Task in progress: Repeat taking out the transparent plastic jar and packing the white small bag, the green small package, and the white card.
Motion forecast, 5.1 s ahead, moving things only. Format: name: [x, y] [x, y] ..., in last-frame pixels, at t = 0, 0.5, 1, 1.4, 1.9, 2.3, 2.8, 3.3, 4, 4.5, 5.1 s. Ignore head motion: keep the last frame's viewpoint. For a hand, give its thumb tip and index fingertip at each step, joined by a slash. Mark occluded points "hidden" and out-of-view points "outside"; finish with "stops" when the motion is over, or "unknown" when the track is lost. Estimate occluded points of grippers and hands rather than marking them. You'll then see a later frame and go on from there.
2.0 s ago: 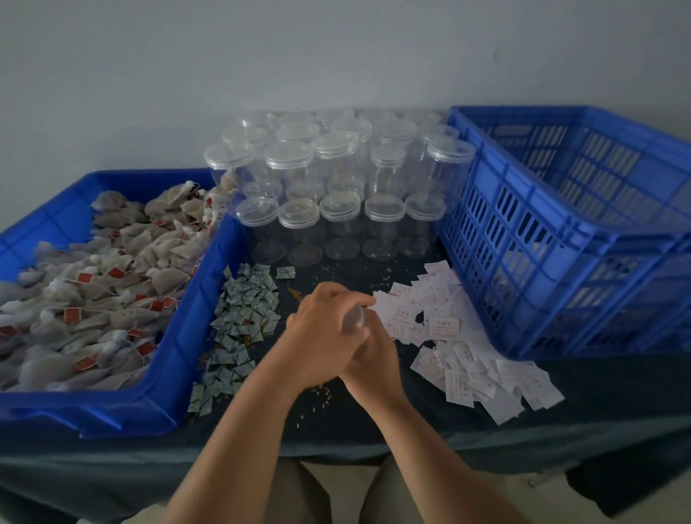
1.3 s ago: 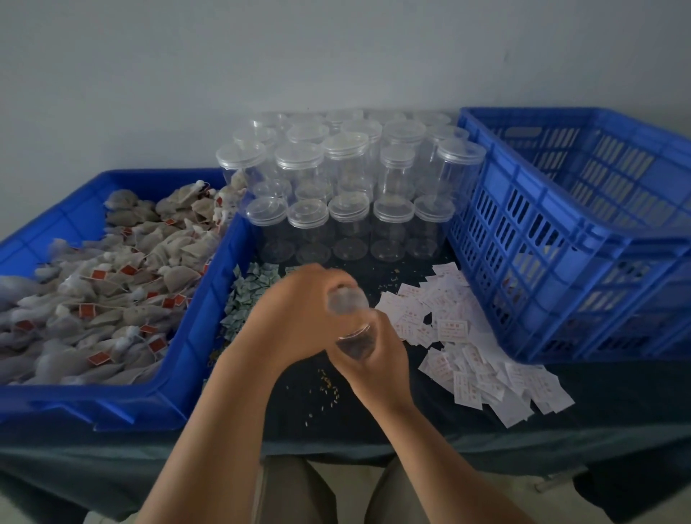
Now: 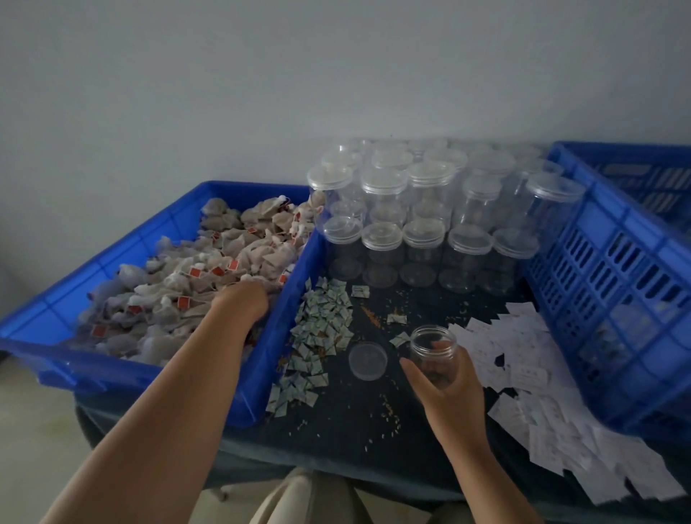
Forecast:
small clear plastic jar: [435, 357] [431, 357] [430, 357] [407, 369] [429, 359] [424, 366] [428, 358] [424, 359] [419, 371] [413, 365] [416, 363]
bunch of white tea bags: hidden [246, 293] [266, 244] [364, 257] [413, 320] [411, 363] [427, 357] [424, 359] [421, 375] [413, 366] [415, 361]
left hand: [260, 308]/[261, 296] [241, 305]/[236, 307] [258, 231]/[270, 229] [384, 228]/[377, 240] [430, 306]/[403, 308] [427, 339]/[409, 356] [392, 404]/[389, 377] [350, 330]/[340, 350] [424, 353]/[411, 393] [244, 333]/[244, 333] [229, 237]/[224, 241]
right hand: [402, 367]/[425, 352] [399, 369]/[421, 355] [400, 368]/[423, 353] [379, 385]/[400, 356] [397, 366]/[420, 344] [394, 369]/[415, 357] [401, 366]/[423, 358] [398, 368]/[421, 355] [388, 381]/[408, 354] [385, 382]/[408, 355] [389, 378]/[411, 357]

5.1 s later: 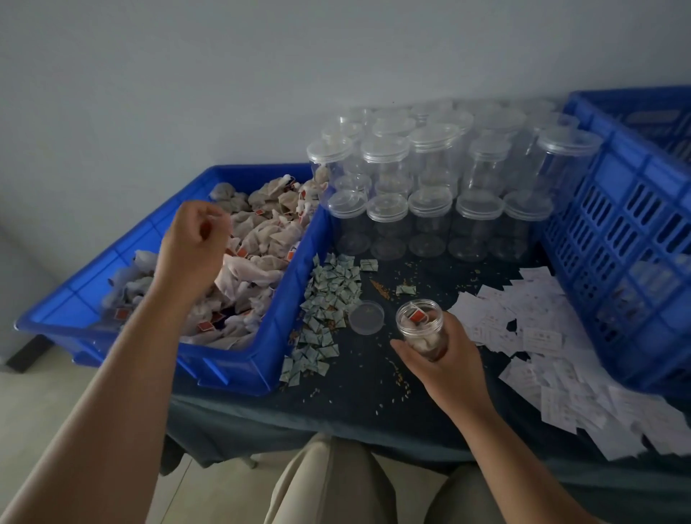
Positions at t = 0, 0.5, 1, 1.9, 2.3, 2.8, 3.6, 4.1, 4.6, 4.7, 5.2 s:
small clear plastic jar: [422, 330] [422, 329] [420, 330] [422, 337] [421, 341] [417, 342] [425, 334] [432, 327] [462, 346] [467, 348] [489, 343]
bunch of white tea bags: [421, 327] [421, 329] [419, 330] [421, 344] [422, 350] [415, 351] [425, 345] [432, 339] [463, 358] [468, 361] [488, 355]
white tea bag with red tag: [231, 271] [244, 279] [226, 236] [425, 316] [419, 330] [419, 328] [424, 323] [429, 316] [458, 335] [466, 339] [489, 333]
small green packet: hidden hidden hidden hidden hidden hidden hidden hidden [445, 315] [465, 332] [488, 329]
left hand: [231, 215]/[226, 219] [256, 274]/[233, 287] [216, 231]/[219, 254] [417, 305]/[427, 297] [431, 344]/[423, 321] [414, 297]/[410, 306] [402, 309]/[431, 311] [324, 307]/[328, 313] [438, 311]/[433, 318] [461, 330]/[444, 330] [444, 292]/[444, 300]
right hand: [396, 345]/[417, 324] [397, 344]/[417, 325] [396, 344]/[418, 324] [394, 345]/[414, 321] [392, 353]/[408, 335] [387, 356]/[408, 334] [396, 344]/[417, 318] [403, 336]/[426, 318] [435, 358]/[458, 332] [439, 359]/[461, 328] [458, 348]/[482, 326]

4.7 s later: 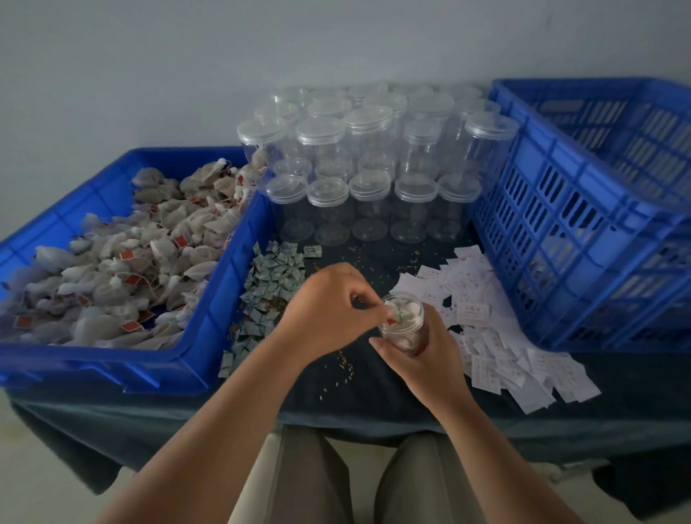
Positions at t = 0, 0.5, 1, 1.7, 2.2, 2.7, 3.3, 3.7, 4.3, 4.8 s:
small clear plastic jar: [403, 326] [423, 320] [434, 314] [414, 327] [411, 329] [408, 324] [395, 335] [401, 342] [416, 334] [408, 342]
clear round jar lid: [309, 303] [309, 303] [309, 303] [309, 303] [313, 304] [316, 304] [374, 305] [396, 316] [417, 313] [405, 314]
bunch of white tea bags: [404, 338] [422, 331] [433, 326] [413, 338] [410, 341] [406, 338] [394, 346] hidden hidden hidden
white tea bag with red tag: [402, 318] [422, 310] [433, 306] [412, 322] [405, 320] [399, 317] hidden hidden hidden hidden
small green packet: [401, 311] [421, 307] [432, 301] hidden hidden hidden hidden hidden hidden hidden
white printed card: hidden hidden [407, 289] [416, 311] [414, 318] [414, 315] [400, 324] hidden hidden hidden
left hand: [396, 309]/[381, 311] [383, 274]/[383, 282] [394, 293]/[393, 298] [425, 308]/[394, 285] [415, 321]/[426, 312] [326, 297]/[318, 282] [373, 271]/[385, 275] [427, 305]/[412, 316] [458, 319]/[443, 298] [446, 322]/[419, 285]
right hand: [377, 339]/[397, 307] [395, 327]/[416, 304] [406, 316]/[428, 301] [384, 332]/[408, 309] [380, 337]/[402, 314] [382, 336]/[405, 313] [366, 349]/[388, 318] [370, 349]/[384, 327] [378, 348]/[386, 319] [373, 351]/[381, 319]

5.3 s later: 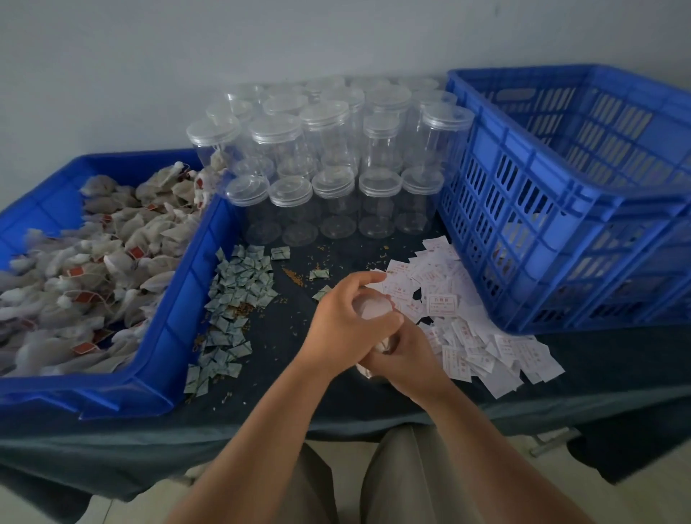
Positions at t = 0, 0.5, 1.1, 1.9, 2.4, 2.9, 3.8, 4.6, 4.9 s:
small clear plastic jar: [380, 338] [425, 262] outside hidden hidden hidden hidden hidden hidden
clear round jar lid: [374, 308] [436, 228] outside hidden hidden hidden hidden hidden hidden
bunch of white tea bags: [378, 348] [482, 265] [689, 101] hidden hidden hidden hidden hidden hidden
small clear plastic jar: [381, 147] [381, 147] [381, 147] [381, 147] [381, 147] [381, 147] [372, 148] [330, 319] [333, 320]
clear round jar lid: [381, 123] [381, 123] [381, 123] [381, 123] [381, 123] [381, 123] [372, 122] [323, 301] [324, 303]
left hand: [399, 314]/[386, 276] [467, 228]/[469, 188] [627, 152]/[592, 191] [627, 159]/[586, 204] [610, 147]/[589, 192] [441, 194]/[442, 210] [306, 263]/[305, 294] [310, 263]/[311, 275] [333, 248]/[335, 252]
right hand: [353, 346]/[356, 315] [381, 290]/[421, 203] outside [619, 215]/[649, 204] [584, 128]/[584, 116] [439, 172]/[424, 149] [366, 138]/[377, 131] [290, 336]/[330, 275] [295, 333]/[321, 289]

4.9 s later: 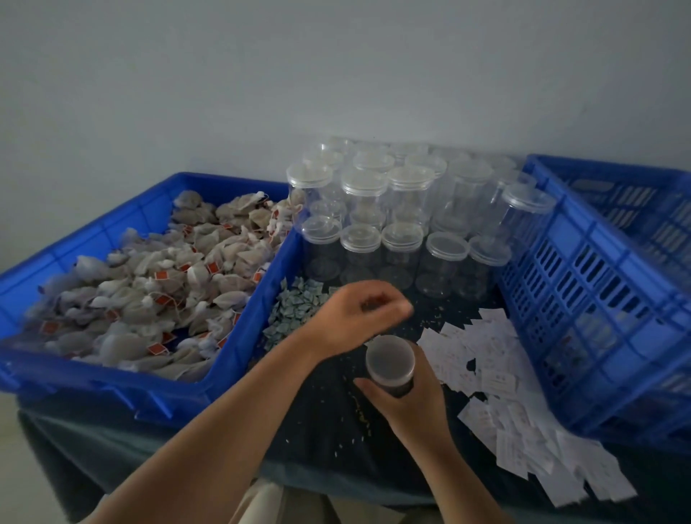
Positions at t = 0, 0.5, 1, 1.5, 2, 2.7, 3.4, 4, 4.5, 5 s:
small clear plastic jar: [392, 377] [403, 373] [401, 371] [404, 362] [406, 363] [400, 366] [399, 364] [395, 366] stops
clear round jar lid: [390, 359] [396, 347] [395, 346] [366, 351] [347, 362] stops
bunch of white tea bags: hidden hidden hidden hidden hidden [222, 271] [247, 233] [229, 226] [360, 271] [368, 326]
left hand: [410, 307]/[409, 310] [422, 352]/[400, 335] [418, 369]/[401, 328] [370, 364]/[370, 330] [298, 263]/[299, 263] [232, 251]/[216, 262] [239, 200]/[234, 219] [233, 202]/[235, 213] [351, 237]/[358, 250] [370, 297]/[369, 303]
right hand: [355, 382]/[385, 342] [361, 376]/[384, 357] [368, 372]/[393, 349] [377, 369]/[400, 346] [377, 374]/[395, 352] [372, 376]/[388, 353] [373, 374]/[390, 355] [371, 374]/[389, 356] [362, 381]/[381, 357] [365, 376]/[386, 353]

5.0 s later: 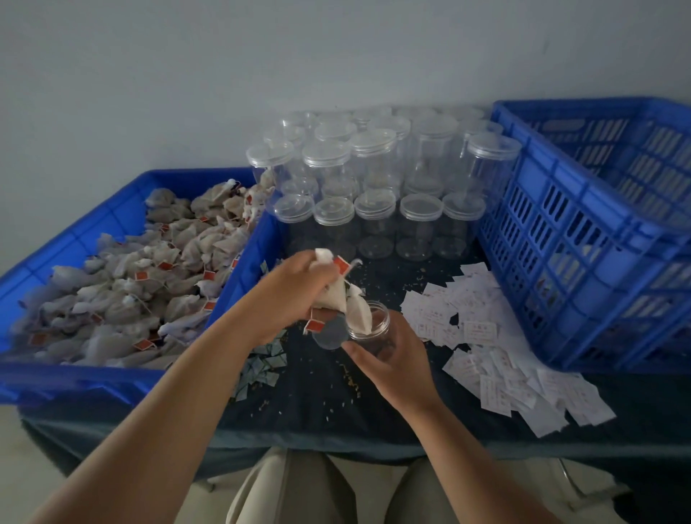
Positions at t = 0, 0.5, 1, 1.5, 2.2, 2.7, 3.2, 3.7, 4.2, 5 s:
small clear plastic jar: [371, 332] [368, 333] [375, 334] [380, 334] [380, 329] [385, 324] [385, 324] [409, 336] [399, 340] [407, 343]
clear round jar lid: [329, 333] [329, 333] [329, 333] [329, 333] [329, 333] [329, 333] [323, 319] [316, 304] [323, 320] hidden
bunch of white tea bags: [341, 294] [356, 306] [361, 317] [373, 323] [379, 326] [385, 325] [385, 325] [410, 337] [400, 341] [408, 344]
small green packet: hidden hidden hidden hidden hidden hidden hidden hidden [305, 306] [404, 336]
left hand: [338, 265]/[340, 272] [355, 281]/[342, 304] [371, 296]/[352, 305] [386, 330]/[377, 293] [367, 320]/[370, 308] [312, 311]/[321, 298] [317, 316]/[318, 315] [305, 304]/[297, 282] [310, 297]/[301, 297] [396, 275]/[408, 283]
right hand: [344, 342]/[364, 318] [345, 344]/[364, 320] [349, 338]/[367, 325] [352, 341]/[369, 321] [353, 334]/[372, 318] [361, 330]/[379, 314] [361, 329]/[378, 315] [387, 344]/[402, 330] [377, 351]/[396, 334] [381, 352]/[402, 327]

